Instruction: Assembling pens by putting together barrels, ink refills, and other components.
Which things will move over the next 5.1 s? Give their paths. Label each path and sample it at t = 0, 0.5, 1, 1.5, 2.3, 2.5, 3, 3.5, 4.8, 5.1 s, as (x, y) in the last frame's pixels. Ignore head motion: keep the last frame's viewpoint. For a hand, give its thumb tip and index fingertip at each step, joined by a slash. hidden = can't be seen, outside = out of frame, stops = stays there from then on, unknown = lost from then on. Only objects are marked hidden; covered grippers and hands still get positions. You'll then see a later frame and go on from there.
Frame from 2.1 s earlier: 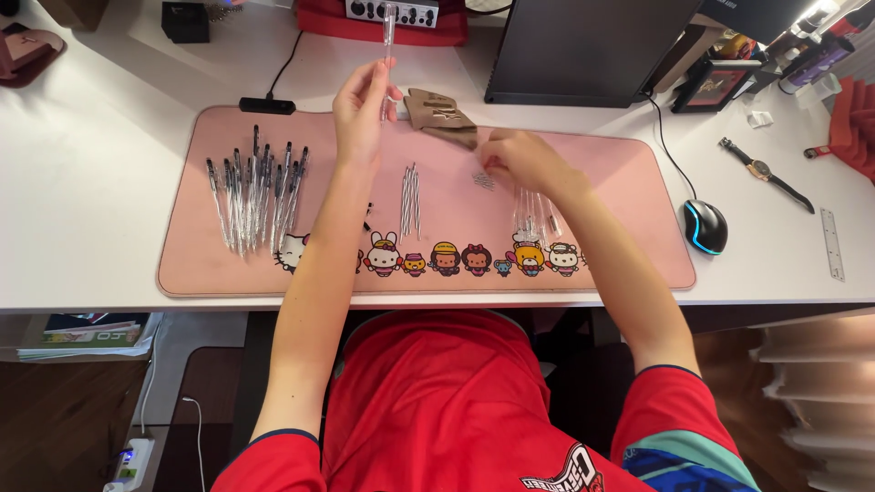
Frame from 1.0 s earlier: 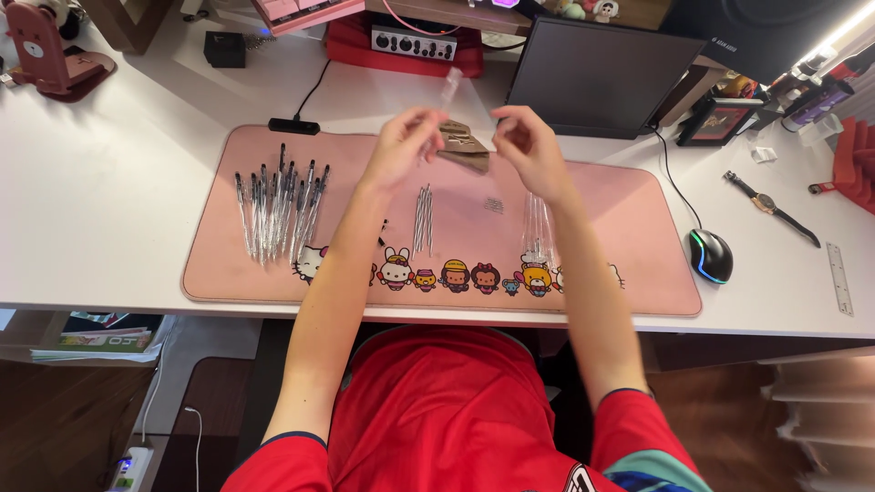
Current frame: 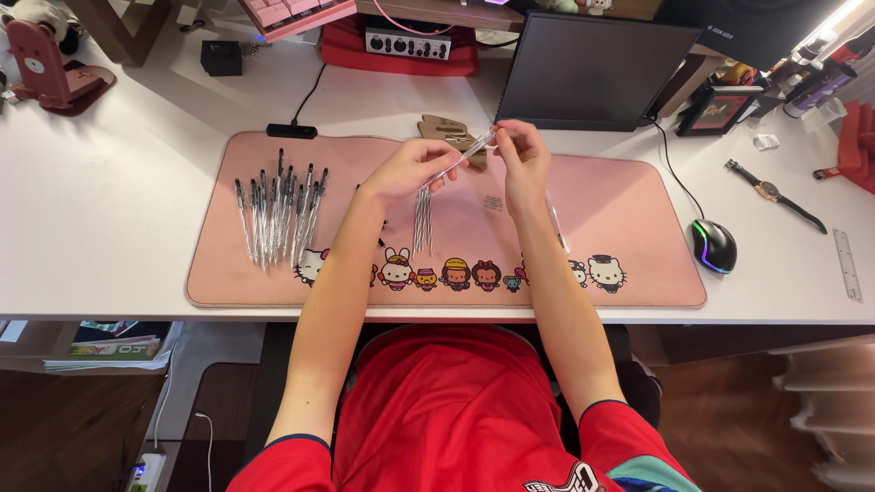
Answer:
clear pen barrel: (457, 161) (455, 161) (454, 161) (455, 161) (453, 159) (453, 160) (425, 144) (415, 136) (454, 211) (459, 217)
thin white ink refill: (429, 223) (429, 223) (429, 223) (429, 223) (429, 223) (429, 223) (429, 223) (431, 224) (481, 173) (461, 121)
left hand: (458, 156)/(463, 164) (458, 155)/(463, 162) (457, 156)/(462, 163) (456, 154)/(461, 161) (455, 153)/(460, 159) (458, 157)/(463, 163) (436, 143)/(434, 142) (421, 143)/(416, 143) (463, 193)/(457, 174) (455, 151)/(459, 159)
right hand: (500, 130)/(501, 122) (497, 133)/(492, 125) (497, 134)/(492, 127) (493, 138)/(489, 128) (491, 140)/(488, 126) (488, 140)/(488, 125) (458, 166)/(460, 169) (432, 216)/(442, 217) (482, 155)/(482, 160) (461, 125)/(457, 130)

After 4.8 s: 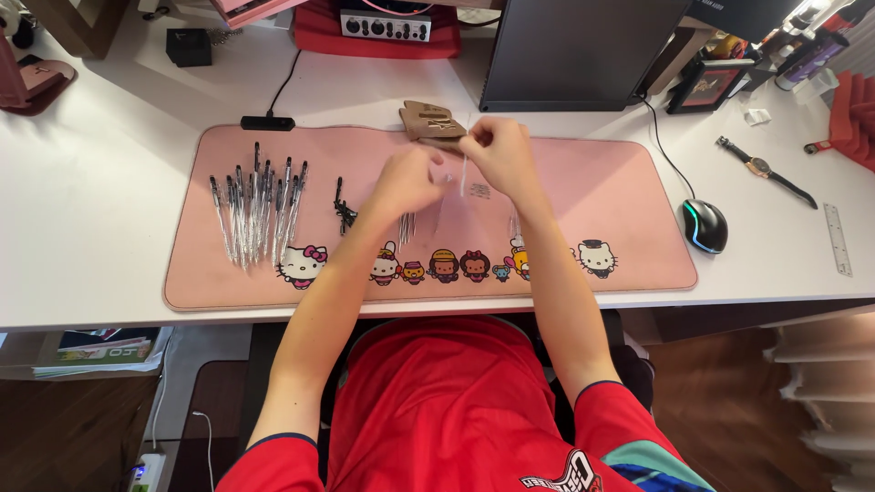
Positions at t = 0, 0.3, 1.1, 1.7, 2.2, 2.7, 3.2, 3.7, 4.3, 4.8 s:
thin white ink refill: (465, 163) (441, 109) (404, 76) (428, 86) (438, 96) (447, 102) (450, 108) (443, 105) (444, 121) (442, 122)
left hand: (449, 183)/(442, 163) (437, 141)/(443, 148) (401, 109)/(407, 123) (421, 115)/(420, 129) (432, 126)/(430, 137) (440, 132)/(433, 141) (438, 132)/(432, 138) (433, 129)/(430, 136) (442, 135)/(439, 142) (438, 138)/(440, 133)
right hand: (466, 143)/(467, 149) (443, 113)/(440, 118) (448, 94)/(445, 90) (435, 105)/(434, 107) (432, 106)/(429, 115) (449, 105)/(447, 126) (450, 105)/(449, 125) (441, 109)/(443, 125) (462, 100)/(456, 118) (462, 101)/(455, 114)

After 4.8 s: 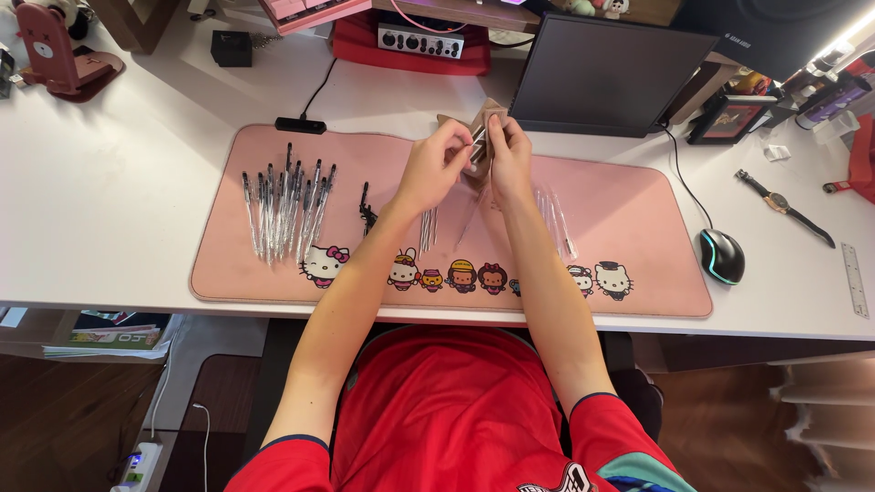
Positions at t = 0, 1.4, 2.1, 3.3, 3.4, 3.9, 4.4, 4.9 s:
thin white ink refill: (477, 135) (480, 142) (473, 154) (461, 131) (462, 134) (476, 133) (478, 121) (484, 136)
left hand: (468, 150)/(471, 146) (476, 155)/(487, 154) (476, 157)/(493, 149) (471, 138)/(465, 147) (470, 139)/(464, 149) (472, 149)/(473, 153) (468, 150)/(468, 147) (471, 155)/(473, 153)
right hand: (493, 117)/(485, 129) (495, 117)/(488, 140) (494, 118)/(485, 133) (478, 120)/(470, 134) (471, 120)/(463, 135) (487, 116)/(481, 131) (476, 121)/(476, 137) (509, 113)/(501, 127)

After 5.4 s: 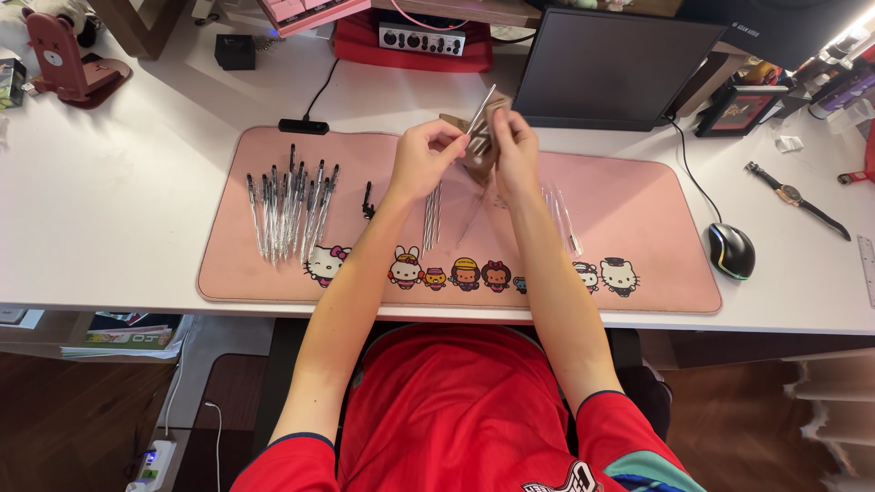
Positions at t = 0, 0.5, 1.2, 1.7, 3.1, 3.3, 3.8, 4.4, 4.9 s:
clear pen barrel: (472, 217) (472, 217) (472, 217) (472, 217) (471, 206) (470, 205) (468, 194) (476, 183) (478, 184)
thin white ink refill: (480, 111) (482, 122) (470, 107) (459, 98) (531, 136) (531, 136) (538, 136) stops
brown cloth: (483, 139) (477, 137) (497, 125) (475, 131) (482, 128) stops
left hand: (468, 139)/(469, 138) (472, 149)/(473, 147) (461, 133)/(460, 141) (454, 127)/(452, 129) (479, 206)/(480, 183) (473, 205)/(479, 182) (476, 193)/(478, 167) (483, 175)/(492, 169) (484, 178)/(493, 171)
right hand: (501, 111)/(493, 125) (488, 111)/(483, 126) (515, 85)/(510, 95) (484, 134)/(472, 138) (548, 117)/(545, 113) (550, 117)/(549, 110) (556, 118)/(562, 107) (566, 115)/(575, 103) (562, 115)/(571, 104)

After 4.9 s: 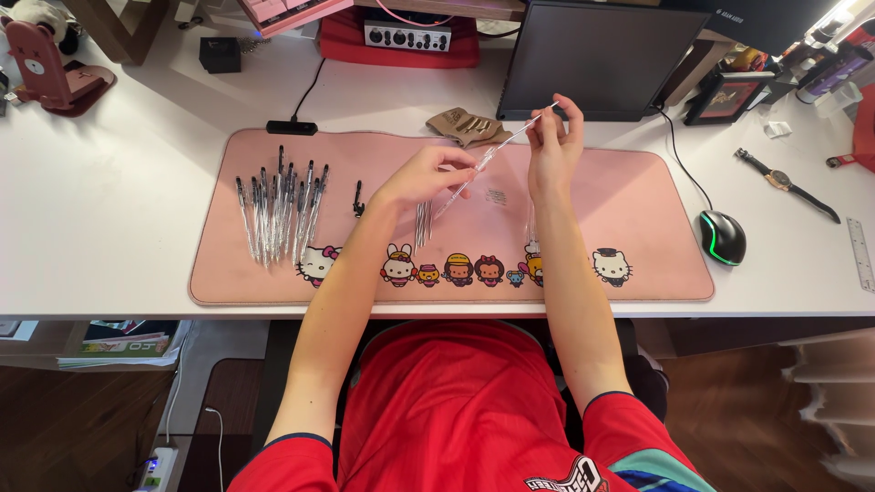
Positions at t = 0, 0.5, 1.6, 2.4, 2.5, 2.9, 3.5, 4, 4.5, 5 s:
clear pen barrel: (466, 182) (468, 174) (456, 166) (460, 172) (461, 174) (465, 185) (457, 205) hidden hidden hidden
thin white ink refill: (525, 127) (501, 134) (464, 156) (463, 162) (464, 164) (466, 179) (457, 202) hidden hidden hidden
left hand: (472, 175)/(481, 168) (471, 171)/(480, 161) (469, 156)/(473, 146) (471, 160)/(471, 148) (473, 163)/(472, 151) (470, 176)/(468, 159) (406, 134)/(405, 130) (387, 128)/(385, 131) (367, 110)/(370, 119) (367, 110)/(370, 120)
right hand: (549, 110)/(557, 99) (517, 116)/(523, 103) (487, 127)/(481, 124) (482, 133)/(475, 122) (479, 133)/(472, 124) (470, 142)/(468, 134) (451, 168)/(452, 164) (409, 191)/(409, 184) (398, 200)/(398, 200) (389, 193)/(398, 191)

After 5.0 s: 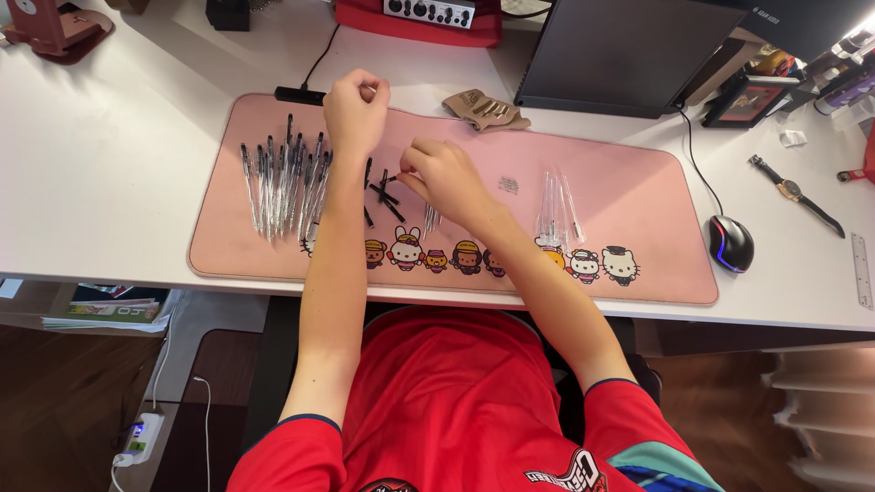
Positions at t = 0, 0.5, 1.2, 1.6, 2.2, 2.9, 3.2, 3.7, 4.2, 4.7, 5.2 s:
black pen clicker top: (391, 179) (392, 170) (397, 172) (390, 182) (406, 169) (433, 113) (426, 73) (445, 64) (480, 92) (476, 110) (475, 108)
black pen clicker top: (381, 184) (381, 173) (366, 170) stops
left hand: (382, 84)/(385, 94) (379, 175)/(371, 168) (353, 196)/(345, 209) (360, 183)/(361, 201) (367, 187)/(356, 203) (443, 128)/(443, 128) (432, 91)/(436, 92) (447, 83)/(447, 84) (474, 109)/(474, 105) (477, 121)/(474, 116) (477, 118)/(476, 112)
right hand: (400, 173)/(410, 172) (398, 169)/(407, 167) (415, 167)/(419, 165) (401, 177)/(401, 179) (426, 160)/(422, 163) (448, 129)/(440, 128) (459, 115)/(464, 108) (476, 114)/(478, 110) (505, 94)/(495, 98) (492, 103)/(487, 109) (494, 103)/(486, 117)

